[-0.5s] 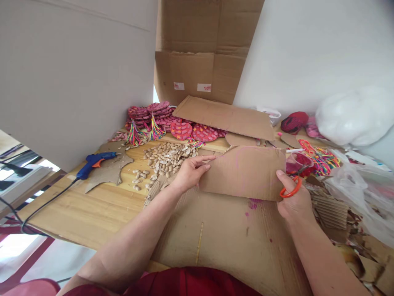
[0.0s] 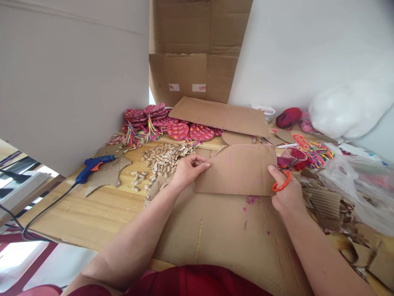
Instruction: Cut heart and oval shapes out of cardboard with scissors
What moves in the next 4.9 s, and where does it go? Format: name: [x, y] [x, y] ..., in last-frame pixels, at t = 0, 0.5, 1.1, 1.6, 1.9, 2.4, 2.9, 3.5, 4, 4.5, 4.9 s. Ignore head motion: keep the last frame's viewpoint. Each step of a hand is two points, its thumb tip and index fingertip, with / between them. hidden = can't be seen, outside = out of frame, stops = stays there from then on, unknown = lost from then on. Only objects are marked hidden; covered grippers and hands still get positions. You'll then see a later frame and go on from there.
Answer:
cardboard piece with pink outlines: [237, 170] [228, 178] [228, 180] [227, 179] [227, 180] [228, 178] [227, 180] [221, 154] [232, 161] stops
orange-handled scissors: [286, 175] [276, 175] [275, 175] [273, 175] [273, 174] [273, 174] [272, 176] [267, 180] [261, 182] stops
left hand: [210, 165]/[206, 163] [211, 162]/[204, 169] [206, 155]/[205, 169] [208, 157]/[204, 170] [211, 164]/[205, 169] [211, 163]/[206, 169] [212, 163]/[207, 170] [199, 151]/[197, 158] [210, 159]/[206, 164] [207, 158]/[204, 164] [207, 157]/[202, 165]
right hand: [267, 167]/[272, 170] [259, 170]/[264, 171] stops

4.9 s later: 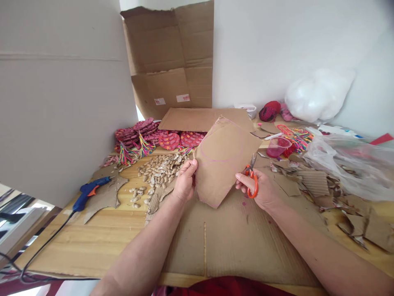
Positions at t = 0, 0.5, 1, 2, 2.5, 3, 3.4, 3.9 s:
cardboard piece with pink outlines: [223, 159] [222, 162] [222, 161] [222, 161] [222, 162] [221, 165] [218, 168] [218, 169]
orange-handled scissors: [251, 176] [249, 177] [249, 178] [248, 178] [249, 180] [250, 180] [250, 183] [248, 184]
left hand: [198, 160]/[196, 168] [193, 159]/[192, 164] [194, 159]/[190, 157] [199, 161]/[194, 154] [198, 160]/[194, 152] [199, 161]/[198, 154] [195, 159]/[195, 150] [203, 166]/[195, 150]
right hand: [234, 174]/[239, 178] [232, 175]/[238, 180] [232, 175]/[238, 180] [233, 176]/[238, 179] [232, 177]/[238, 180] [232, 178]/[238, 183] [232, 181]/[237, 185] [230, 182]/[235, 188]

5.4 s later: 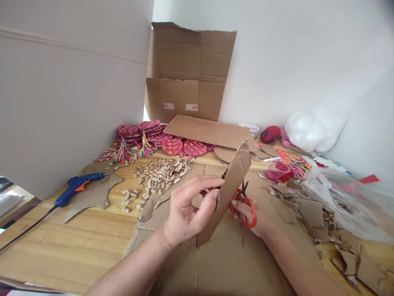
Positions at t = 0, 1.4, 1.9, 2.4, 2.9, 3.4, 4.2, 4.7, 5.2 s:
cardboard piece with pink outlines: [227, 191] [221, 183] [269, 206] [268, 208] [255, 187] [253, 188] [261, 195] [257, 191] [255, 188]
orange-handled scissors: [245, 204] [253, 200] [268, 182] [272, 181] [272, 203] [270, 204] [268, 194] [263, 210] [265, 207]
left hand: [215, 193]/[225, 184] [199, 168]/[196, 165] [223, 199]/[226, 202] [224, 198]/[224, 197] [210, 181]/[208, 181] [210, 181]/[206, 180] [235, 190]/[237, 187] [247, 181]/[244, 182] [245, 174]/[242, 171]
right hand: [230, 200]/[230, 205] [237, 195]/[239, 201] [274, 192]/[254, 188] [268, 188]/[250, 187] [250, 194]/[248, 190] [248, 194]/[247, 190] [252, 195]/[253, 192] [243, 197]/[243, 184] [246, 195]/[244, 187]

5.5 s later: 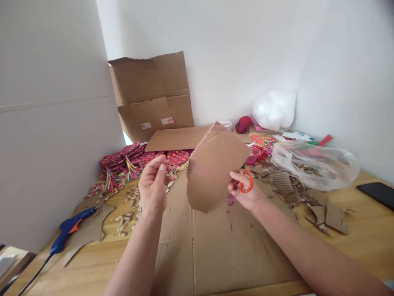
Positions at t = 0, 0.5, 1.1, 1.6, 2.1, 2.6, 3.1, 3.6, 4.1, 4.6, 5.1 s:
cardboard piece with pink outlines: [214, 165] [210, 167] [205, 172] [192, 172] [193, 174] [196, 176] stops
orange-handled scissors: [243, 178] [239, 177] [237, 178] [225, 195] stops
left hand: [164, 163]/[167, 160] [202, 185]/[198, 178] [202, 182]/[200, 177] [195, 183]/[194, 180] [196, 184]/[195, 180] [198, 185]/[197, 180] [200, 185]/[197, 180] [200, 185]/[199, 179] [201, 185]/[198, 178] [201, 185]/[200, 181] [201, 185]/[200, 181]
right hand: [229, 173]/[235, 177] [225, 173]/[229, 177] [223, 175]/[226, 179] [215, 192]/[223, 198] [212, 197]/[225, 198] [212, 188]/[226, 198] [214, 189]/[224, 199] [215, 191]/[223, 199] [216, 188]/[225, 199] stops

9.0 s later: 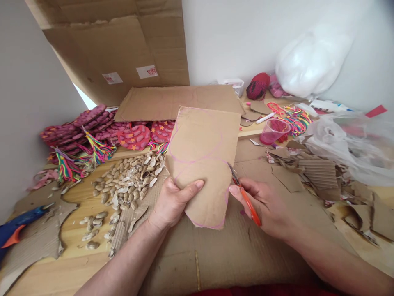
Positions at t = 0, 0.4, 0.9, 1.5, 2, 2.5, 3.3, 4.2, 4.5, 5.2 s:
cardboard piece with pink outlines: [203, 164] [206, 167] [206, 164] [205, 166] [207, 167] [207, 167] [209, 168] stops
orange-handled scissors: [244, 195] [246, 196] [245, 197] [244, 199] [245, 200] [244, 201] [244, 202] [241, 208] stops
left hand: [202, 182]/[199, 171] [205, 186]/[202, 172] [203, 185]/[200, 174] [200, 185]/[198, 173] [201, 189]/[199, 175] [198, 189]/[197, 174] [199, 192]/[199, 178] [195, 183]/[192, 170] stops
right hand: [230, 187]/[242, 204] [231, 188]/[246, 203] [230, 189]/[245, 206] [228, 191]/[246, 208] [228, 195]/[247, 209] [227, 196]/[246, 210] [227, 199]/[246, 212] [223, 201]/[246, 217] stops

